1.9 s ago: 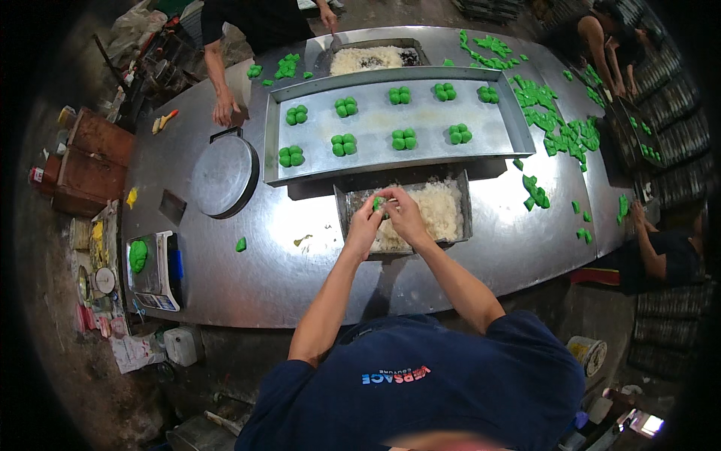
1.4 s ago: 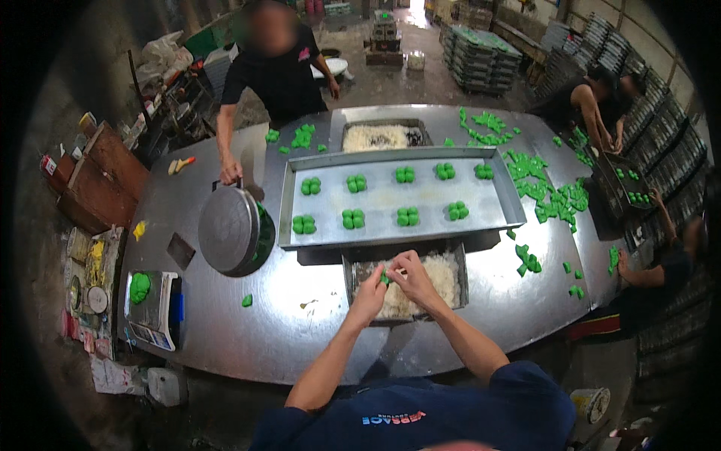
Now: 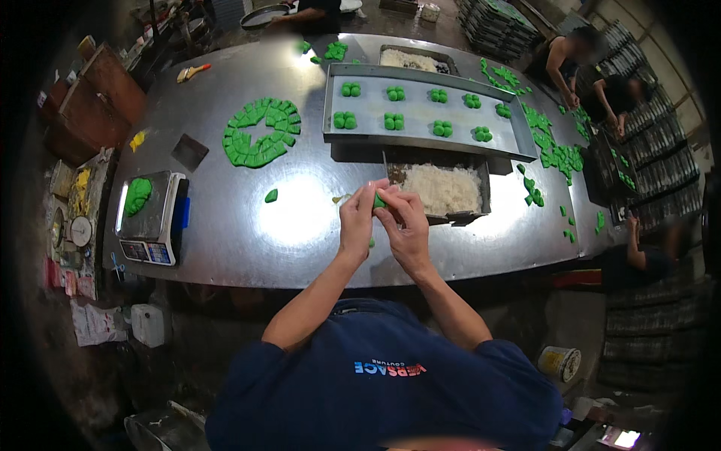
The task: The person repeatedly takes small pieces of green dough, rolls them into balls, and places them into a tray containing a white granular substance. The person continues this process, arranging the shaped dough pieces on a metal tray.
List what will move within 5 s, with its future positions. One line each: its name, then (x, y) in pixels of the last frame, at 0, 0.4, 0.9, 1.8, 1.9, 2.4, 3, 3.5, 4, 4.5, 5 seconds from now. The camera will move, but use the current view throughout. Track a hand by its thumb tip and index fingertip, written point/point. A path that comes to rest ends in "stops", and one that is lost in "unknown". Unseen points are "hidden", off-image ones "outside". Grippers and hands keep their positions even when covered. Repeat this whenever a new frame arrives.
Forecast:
green dough ball: (380, 201) (384, 216) (366, 210) (363, 241) stops
green dough piece: (270, 196) (270, 196) (270, 196) (329, 220) (336, 223) (375, 202) (412, 181) (405, 163) (433, 157) (435, 162) (450, 165)
left hand: (373, 185)/(389, 183) (379, 189)/(394, 208) (349, 221)/(348, 223) (328, 213)/(326, 210) (331, 217)/(334, 219) (360, 220)/(362, 208) (380, 231)/(380, 222) (357, 233)/(359, 230) (397, 179)/(397, 177) (415, 175)/(412, 168) (424, 177)/(425, 173)
right hand: (383, 206)/(385, 195) (381, 197)/(386, 196) (364, 223)/(363, 209) (348, 232)/(346, 218) (339, 231)/(337, 218) (346, 226)/(340, 216) (403, 187)/(404, 184) (393, 171)/(392, 162) (420, 165)/(416, 160) (420, 174)/(418, 165) (425, 171)/(426, 165)

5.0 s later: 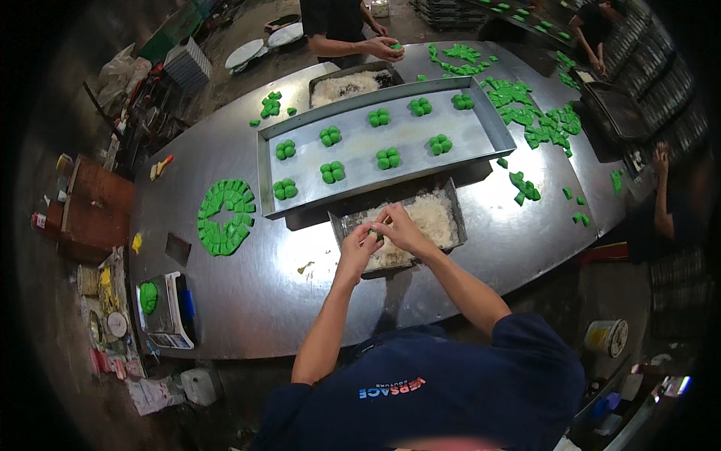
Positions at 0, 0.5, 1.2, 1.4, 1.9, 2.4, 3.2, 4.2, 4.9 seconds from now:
green dough piece: (375, 233) (325, 268) (274, 312) (253, 325) (271, 349) (328, 330) (411, 375) hidden hidden
left hand: (373, 235)/(376, 226) (328, 239)/(332, 220) (303, 277)/(314, 251) (274, 278)/(309, 271) (292, 296)/(336, 299) (303, 331)/(312, 325) (522, 348)/(524, 342) unknown
right hand: (375, 225)/(376, 217) (340, 245)/(338, 240) (312, 268)/(314, 268) (296, 291)/(300, 284) (318, 315)/(311, 304) (354, 317)/(360, 298) (513, 389)/(512, 383) (527, 412)/(521, 414) (626, 336)/(624, 336)

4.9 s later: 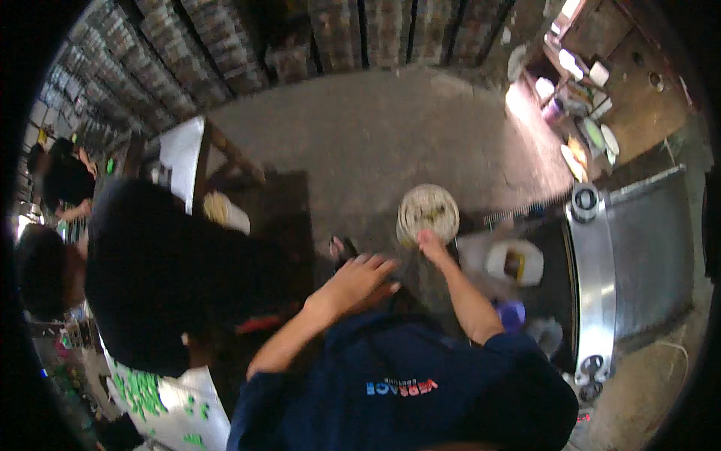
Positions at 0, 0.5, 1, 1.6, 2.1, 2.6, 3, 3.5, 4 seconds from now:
left hand: (391, 292)/(390, 269) (275, 154)/(273, 152) (309, 90)/(307, 96) (287, 28)/(287, 31) outside outside outside outside outside
right hand: (415, 236)/(414, 237) (387, 209)/(388, 217) (385, 131)/(388, 137) (305, 36)/(305, 39) outside outside outside outside outside

